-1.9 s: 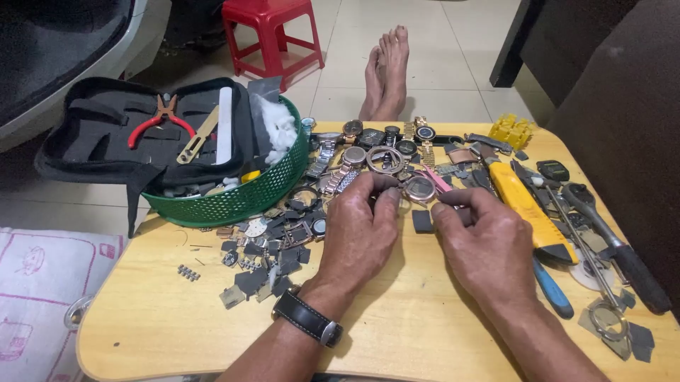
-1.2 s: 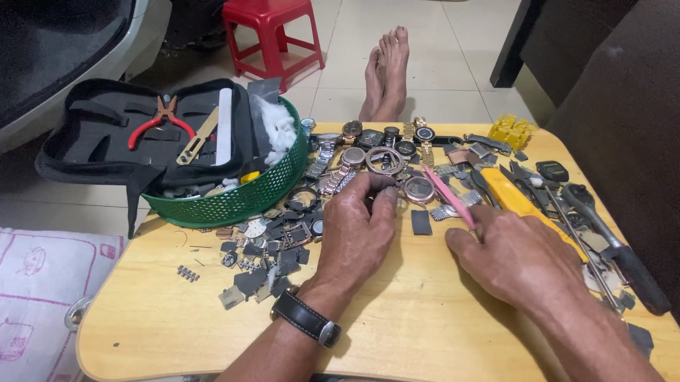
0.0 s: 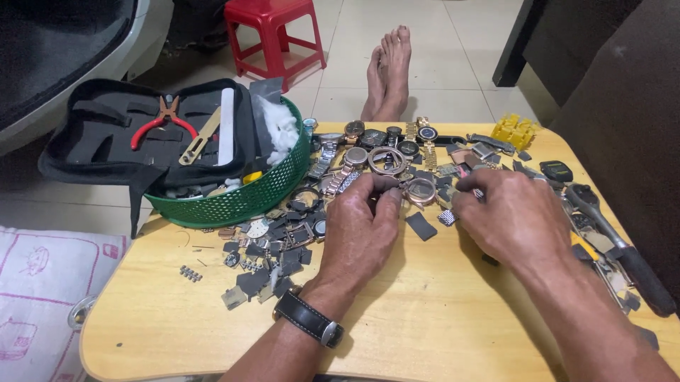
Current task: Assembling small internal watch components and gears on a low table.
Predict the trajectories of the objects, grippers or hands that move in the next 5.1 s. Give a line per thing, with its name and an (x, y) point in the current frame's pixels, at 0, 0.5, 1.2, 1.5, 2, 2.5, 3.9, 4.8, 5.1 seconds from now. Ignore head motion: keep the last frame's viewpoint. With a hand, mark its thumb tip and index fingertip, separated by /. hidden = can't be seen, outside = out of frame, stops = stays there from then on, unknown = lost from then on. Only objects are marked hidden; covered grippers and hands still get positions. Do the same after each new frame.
rose-gold watch with metal band: (420, 191) (413, 194) (410, 195) (408, 197) (413, 201) (410, 199) hidden (379, 187) (379, 187)
small metal watch case: (379, 195) (380, 197) (386, 198) (388, 200) (392, 200) (394, 205) (402, 199) (413, 207) (413, 208)
small dark sandpaper piece: (421, 226) (421, 226) (421, 226) (421, 226) (421, 226) (421, 226) hidden (431, 205) (427, 205)
left hand: (395, 197)/(399, 189) (391, 197)/(398, 190) (400, 202)/(401, 194) (401, 205)/(404, 197) (402, 206)/(405, 197) (403, 212)/(404, 195) (415, 208)/(414, 199) (422, 220)/(425, 214) (417, 218)/(421, 213)
right hand: (468, 200)/(468, 191) (445, 213)/(437, 197) (440, 187)/(437, 177) (436, 201)/(431, 199) (474, 180)/(474, 156) (455, 202)/(460, 183) (454, 200)/(472, 176) (437, 208)/(440, 199) (434, 211)/(440, 210)

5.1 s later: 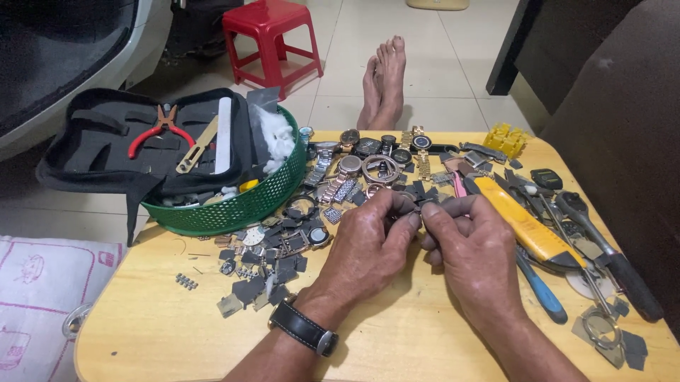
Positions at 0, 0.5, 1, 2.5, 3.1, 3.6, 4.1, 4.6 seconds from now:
left hand: (412, 223)/(416, 217) (421, 229)/(418, 235) (414, 221)/(416, 217) stops
right hand: (429, 216)/(435, 215) (438, 205)/(444, 206) (435, 212)/(438, 213) (428, 214)/(433, 214) (426, 211)/(428, 218) (438, 197)/(437, 208) (422, 207)/(430, 214) (437, 200)/(442, 206)

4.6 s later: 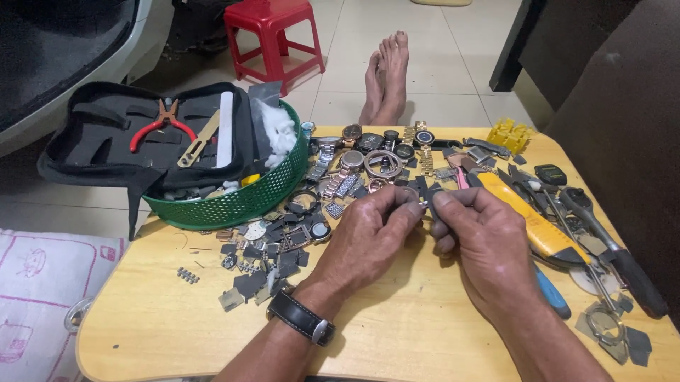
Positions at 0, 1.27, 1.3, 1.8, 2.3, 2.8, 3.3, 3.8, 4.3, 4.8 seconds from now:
right hand: (439, 196)/(443, 202) (431, 204)/(438, 204) (432, 201)/(439, 202) (428, 205)/(435, 205) (437, 197)/(443, 198) (433, 200)/(439, 202) (440, 194)/(444, 198) (432, 206)/(436, 205) (431, 205)/(435, 205) (428, 202)/(434, 205)

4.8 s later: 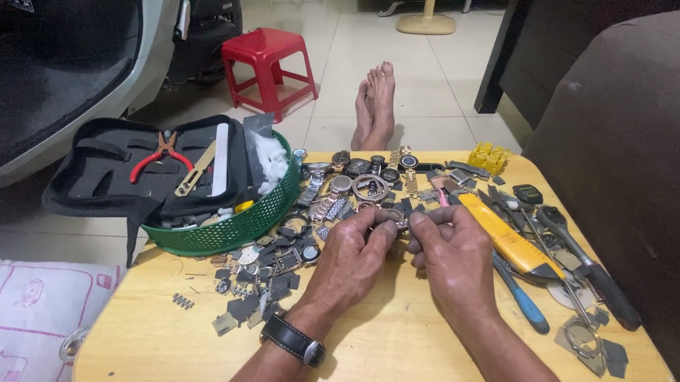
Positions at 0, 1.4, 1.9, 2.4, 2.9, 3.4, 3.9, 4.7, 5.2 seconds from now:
left hand: (391, 228)/(399, 234) (397, 232)/(407, 232) (397, 232)/(404, 228) (398, 232)/(405, 234) (396, 229)/(405, 229) (400, 234)/(409, 233) (401, 236)/(412, 235) (398, 234)/(408, 235) (407, 240)/(416, 240)
right hand: (414, 221)/(420, 223) (417, 220)/(422, 223) (417, 221)/(422, 221) (412, 228)/(416, 226) (415, 225)/(410, 216) (413, 225)/(410, 212) (415, 223)/(419, 208) (415, 227)/(411, 214) (417, 227)/(420, 207)

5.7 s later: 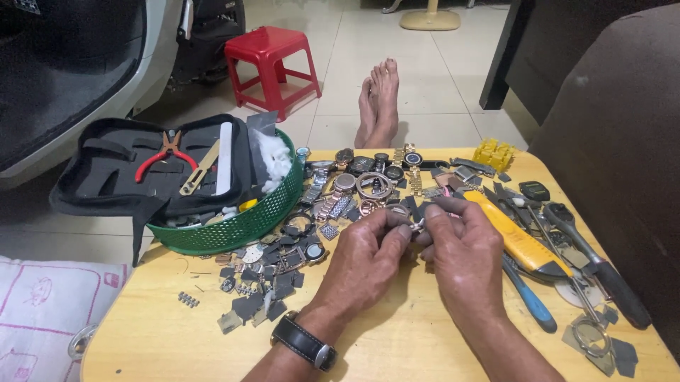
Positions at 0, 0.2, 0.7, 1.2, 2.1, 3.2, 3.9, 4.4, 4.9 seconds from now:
small dark sandpaper piece: (425, 210) (422, 211) (413, 219) (423, 211) (415, 213) stops
left hand: (404, 235)/(415, 237) (402, 229)/(410, 231) (402, 231)/(413, 235) (405, 234)/(417, 236) (389, 228)/(409, 232) (400, 231)/(411, 226) (400, 231)/(410, 230) (403, 235)/(416, 237) (406, 233)/(417, 237)
right hand: (430, 215)/(430, 204) (425, 218)/(426, 204) (417, 226)/(422, 206) (427, 216)/(429, 203) (418, 220)/(419, 205) (418, 223)/(417, 209) (418, 224)/(422, 210) (421, 224)/(422, 213) (419, 218)/(426, 212)

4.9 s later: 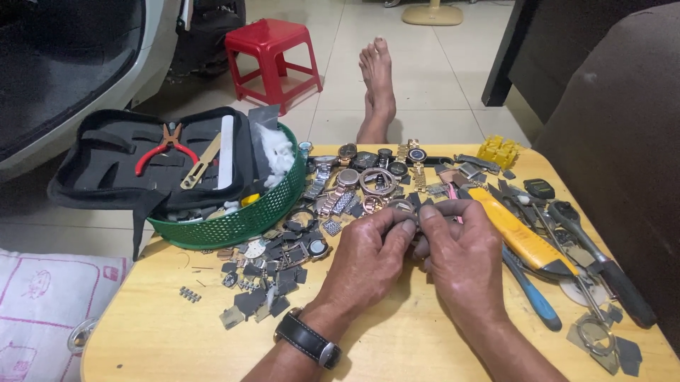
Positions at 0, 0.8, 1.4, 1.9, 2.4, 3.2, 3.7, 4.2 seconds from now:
right hand: (424, 215)/(431, 209) (422, 216)/(430, 213) (423, 216)/(429, 216) (427, 214)/(431, 216) (421, 217)/(424, 216) stops

